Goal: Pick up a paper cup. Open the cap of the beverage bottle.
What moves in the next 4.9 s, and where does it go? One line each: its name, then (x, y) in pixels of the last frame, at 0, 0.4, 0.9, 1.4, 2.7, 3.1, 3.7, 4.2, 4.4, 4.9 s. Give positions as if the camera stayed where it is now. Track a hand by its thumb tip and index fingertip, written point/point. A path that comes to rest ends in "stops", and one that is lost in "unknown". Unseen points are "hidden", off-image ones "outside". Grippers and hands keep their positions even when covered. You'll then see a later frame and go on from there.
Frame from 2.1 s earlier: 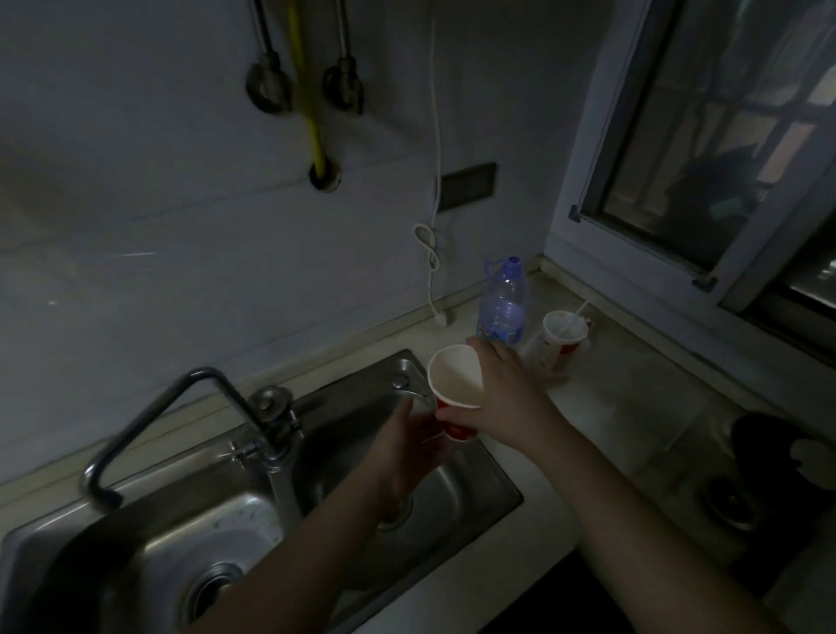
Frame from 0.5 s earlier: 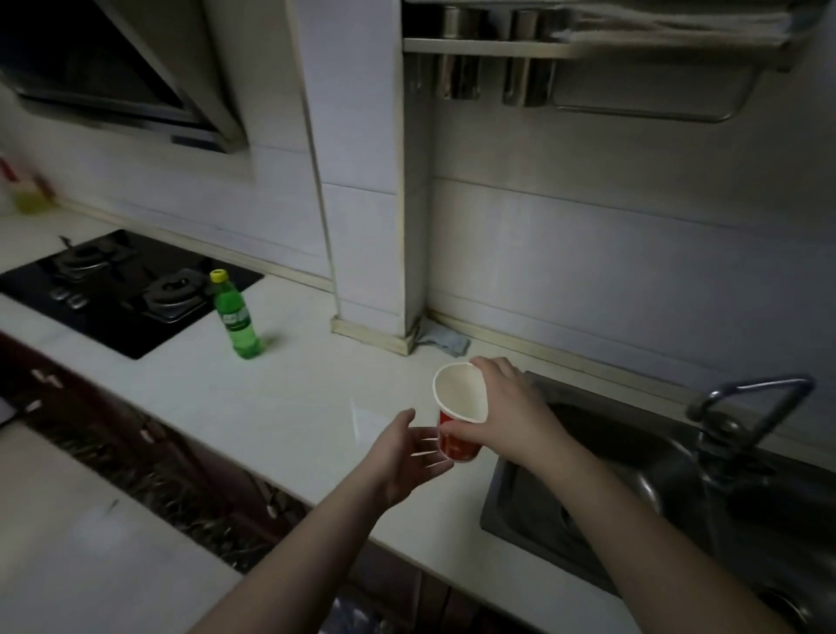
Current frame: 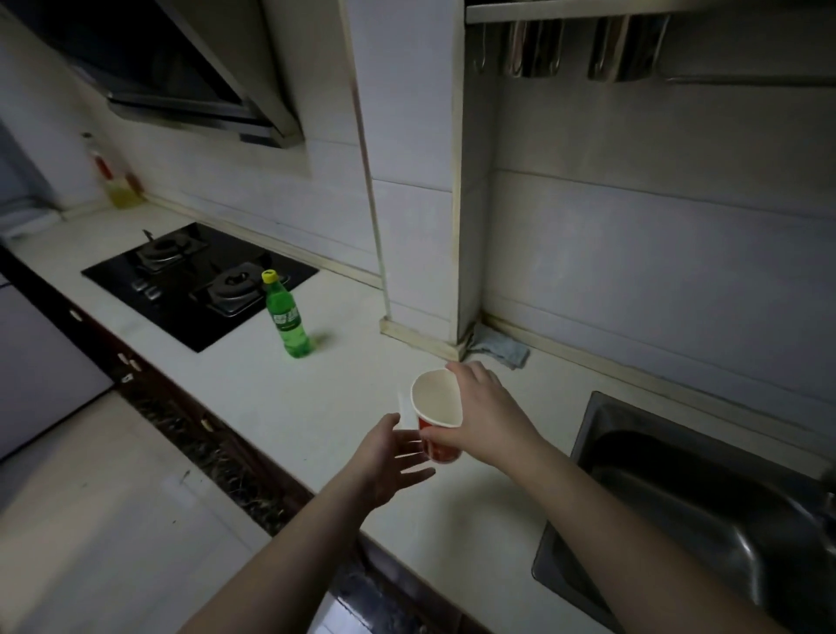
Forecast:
red and white paper cup: (439, 413) (412, 401) (413, 393) (415, 402) (422, 407) stops
left hand: (402, 419)/(432, 440) (386, 409)/(407, 432) (397, 398)/(413, 420) (406, 402)/(411, 414) (385, 405)/(383, 385) (358, 401)/(352, 385) (275, 346)/(276, 340) (265, 323)/(264, 315) (283, 321)/(275, 306) (294, 319)/(288, 309)
right hand: (418, 429)/(445, 357) (395, 421)/(421, 363) (392, 407)/(427, 363) (398, 418)/(433, 372) (414, 401)/(430, 366) (379, 389)/(392, 358) (288, 336)/(307, 323) (272, 303)/(286, 284) (270, 285)/(285, 267) (262, 271)/(277, 274)

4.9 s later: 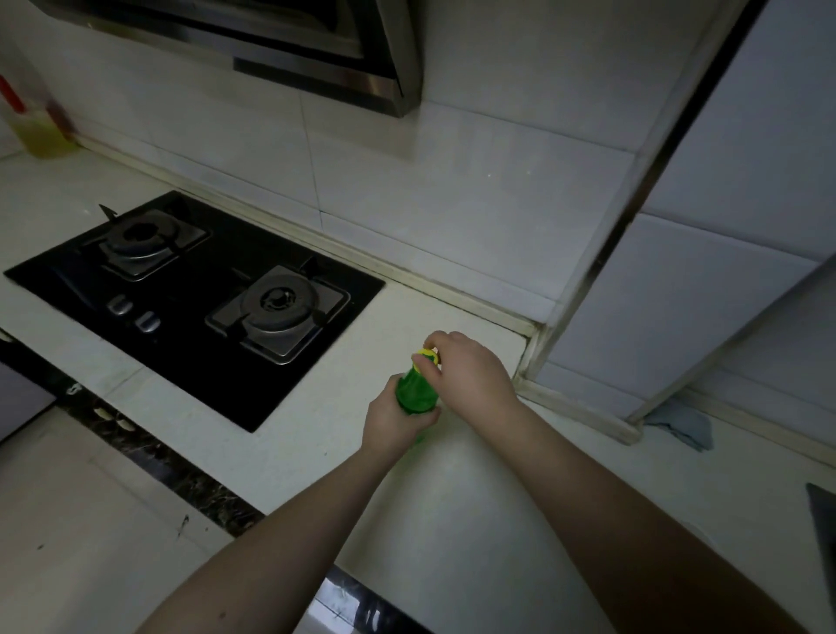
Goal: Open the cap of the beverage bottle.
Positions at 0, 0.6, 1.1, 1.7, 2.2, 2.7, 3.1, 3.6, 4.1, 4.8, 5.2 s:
green soda bottle: (417, 397) (469, 445) (564, 518) (697, 551) (762, 629) (709, 552) (678, 561) (671, 578) (667, 591) (623, 566) (601, 570)
yellow bottle cap: (428, 356) (497, 386) (646, 455) outside outside outside (825, 536) (814, 547) (823, 561) (811, 545) (803, 548)
left hand: (442, 411)/(419, 386) (496, 464)/(470, 427) (599, 556)/(588, 500) (748, 584)/(702, 507) outside/(813, 622) (763, 598)/(720, 523) (727, 615)/(709, 543) (716, 625)/(698, 561) outside/(695, 573) (655, 611)/(640, 552) (626, 610)/(610, 556)
right hand: (415, 351)/(428, 349) (475, 366)/(528, 402) (624, 454)/(633, 449) (829, 481)/outside outside (835, 491)/outside outside/(808, 518) (823, 557)/(784, 522) (798, 572)/(776, 537) (799, 565)/(798, 532) (798, 565)/(793, 536)

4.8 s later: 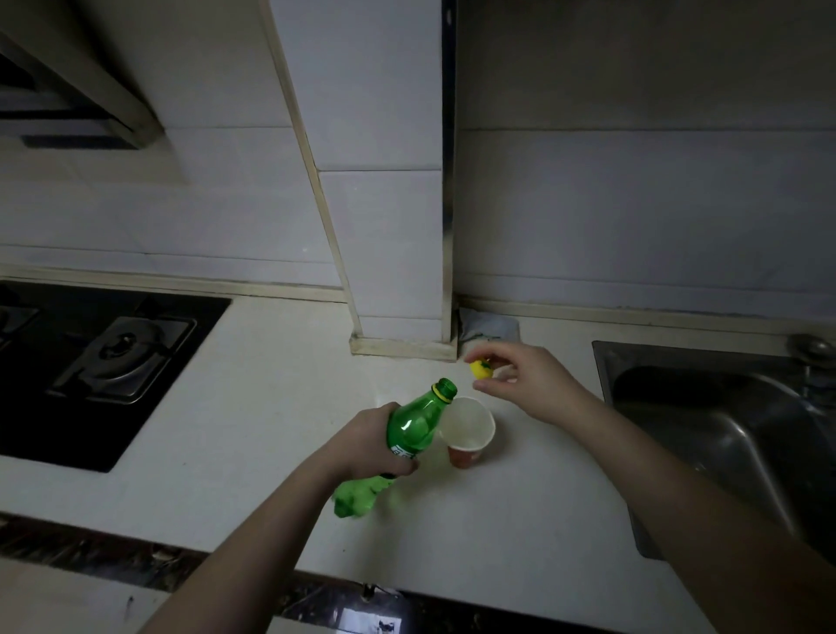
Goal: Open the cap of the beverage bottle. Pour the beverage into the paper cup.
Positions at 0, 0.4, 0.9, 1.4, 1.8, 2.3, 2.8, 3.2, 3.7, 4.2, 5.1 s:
yellow bottle cap: (481, 370) (508, 379) (513, 389) (517, 385) (519, 385) (520, 385) (520, 386) (520, 384) (520, 382) (520, 386) (523, 391)
left hand: (416, 465)/(408, 429) (408, 477)/(399, 443) (404, 481)/(398, 446) (400, 478)/(396, 449) (400, 478)/(396, 448) (400, 478)/(391, 447) (398, 478)/(386, 447) (398, 478)/(386, 449) (399, 473)/(386, 442) stops
right hand: (474, 386)/(465, 364) (502, 391)/(499, 373) (507, 394)/(507, 382) (510, 392)/(513, 380) (512, 393)/(516, 380) (514, 392)/(518, 379) (513, 392)/(517, 379) (513, 392)/(516, 378) (514, 389)/(517, 376) (513, 393)/(516, 379) (517, 397)/(520, 385)

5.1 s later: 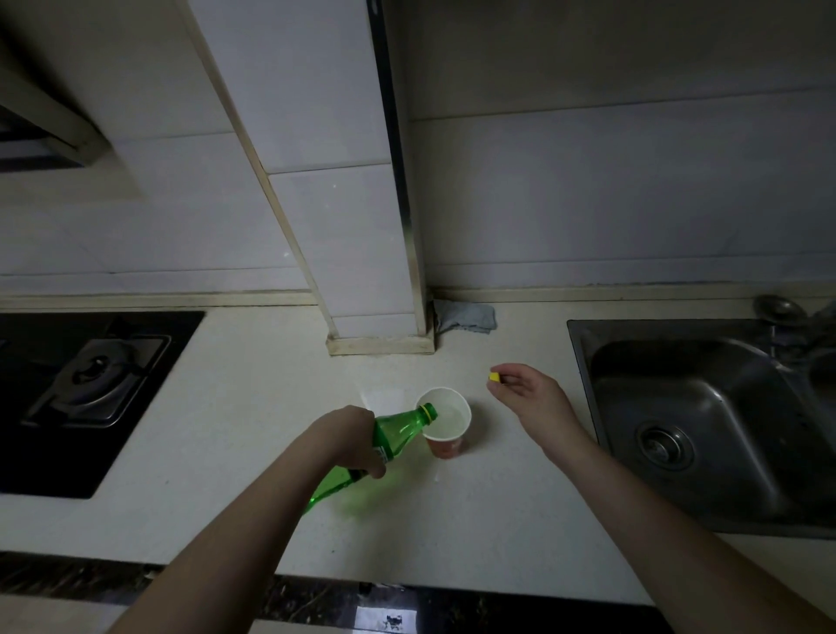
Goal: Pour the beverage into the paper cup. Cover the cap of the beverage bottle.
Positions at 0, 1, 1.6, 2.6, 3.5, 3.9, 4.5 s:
green soda bottle: (372, 450) (370, 444) (377, 447) (395, 433) (399, 473) (402, 459) (395, 453)
yellow bottle cap: (494, 376) (492, 378) (492, 377) (445, 367) (448, 377) (441, 356) (444, 359)
left hand: (381, 471)/(367, 440) (378, 465)/(365, 435) (387, 464)/(374, 433) (418, 451)/(408, 411) (418, 494)/(445, 463) (428, 469)/(448, 435) (419, 470)/(434, 430)
right hand: (488, 384)/(490, 371) (485, 385)/(487, 372) (485, 385)/(488, 370) (451, 376)/(427, 356) (458, 382)/(423, 365) (444, 357)/(419, 338) (453, 370)/(420, 344)

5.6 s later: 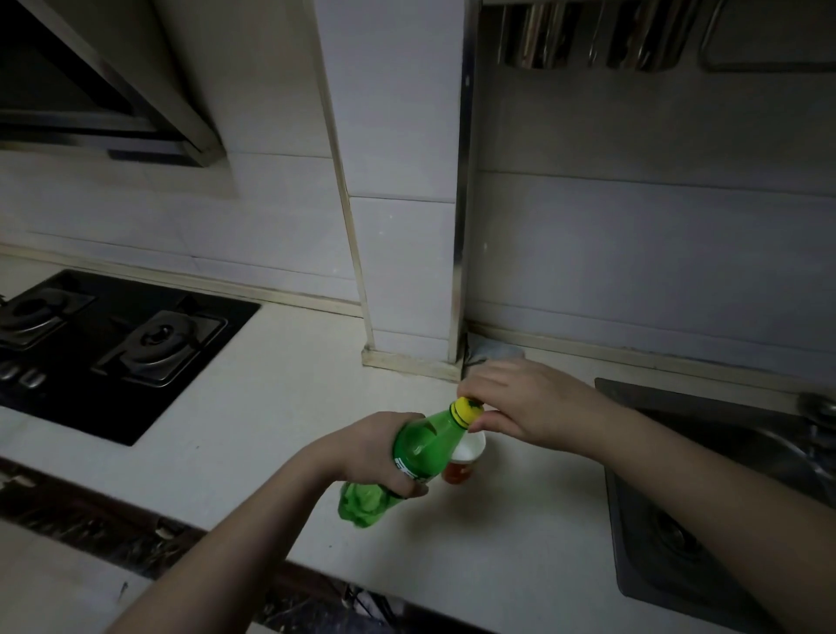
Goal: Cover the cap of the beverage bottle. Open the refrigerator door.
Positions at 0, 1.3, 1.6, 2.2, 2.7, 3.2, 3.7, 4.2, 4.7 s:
green soda bottle: (408, 461) (349, 409) (323, 404) (323, 401) (316, 400) (316, 405) (316, 405) (316, 405) hidden
yellow bottle cap: (468, 409) (349, 355) (306, 355) (297, 358) (293, 355) (290, 357) (290, 357) hidden hidden
left hand: (426, 488)/(432, 443) (343, 421)/(332, 381) (326, 415)/(308, 381) (325, 409)/(312, 374) (322, 404)/(303, 374) (279, 415)/(260, 395) (97, 484)/(71, 477) outside outside
right hand: (463, 420)/(465, 400) (352, 341)/(378, 369) (316, 344)/(326, 365) (326, 398)/(334, 388) (326, 407)/(332, 395) (304, 414)/(308, 393) (163, 469)/(175, 444) outside outside

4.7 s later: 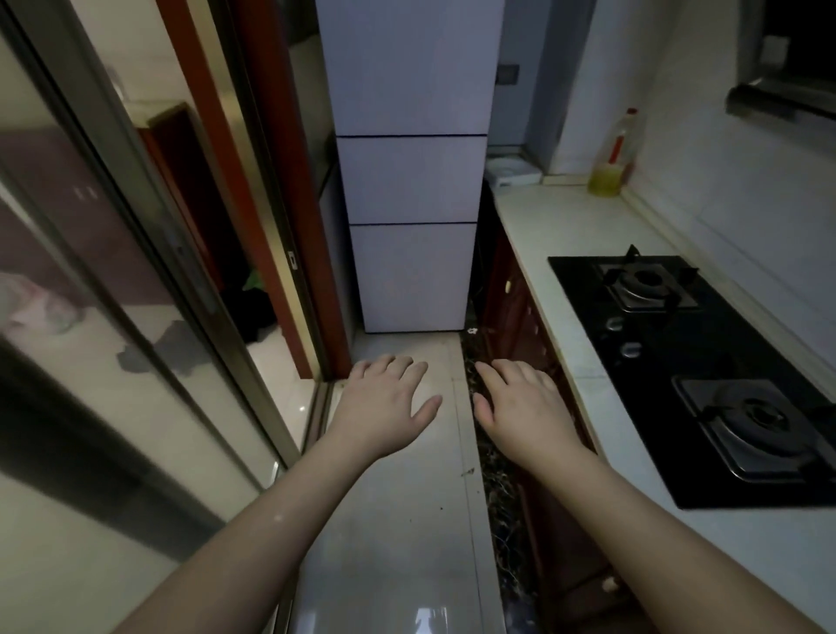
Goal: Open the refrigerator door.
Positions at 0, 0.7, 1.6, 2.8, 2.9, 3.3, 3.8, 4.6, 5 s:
upper refrigerator door: (410, 59) (410, 59) (410, 59) (410, 59) (410, 59) (402, 39) (408, 29) (446, 4) (453, 26)
left hand: (438, 393)/(423, 359) (425, 248)/(415, 230) (360, 148)/(357, 133) (341, 118)/(328, 112) (346, 120)/(334, 119) (345, 117)/(338, 116) (347, 125)/(337, 123) (397, 150)/(387, 149) (416, 162)/(413, 159)
right hand: (478, 397)/(483, 370) (453, 246)/(453, 234) (378, 147)/(380, 139) (336, 78)/(327, 76) (334, 88)/(323, 77) (335, 95)/(327, 83) (328, 104)/(328, 95) (383, 124)/(384, 115) (424, 135)/(421, 121)

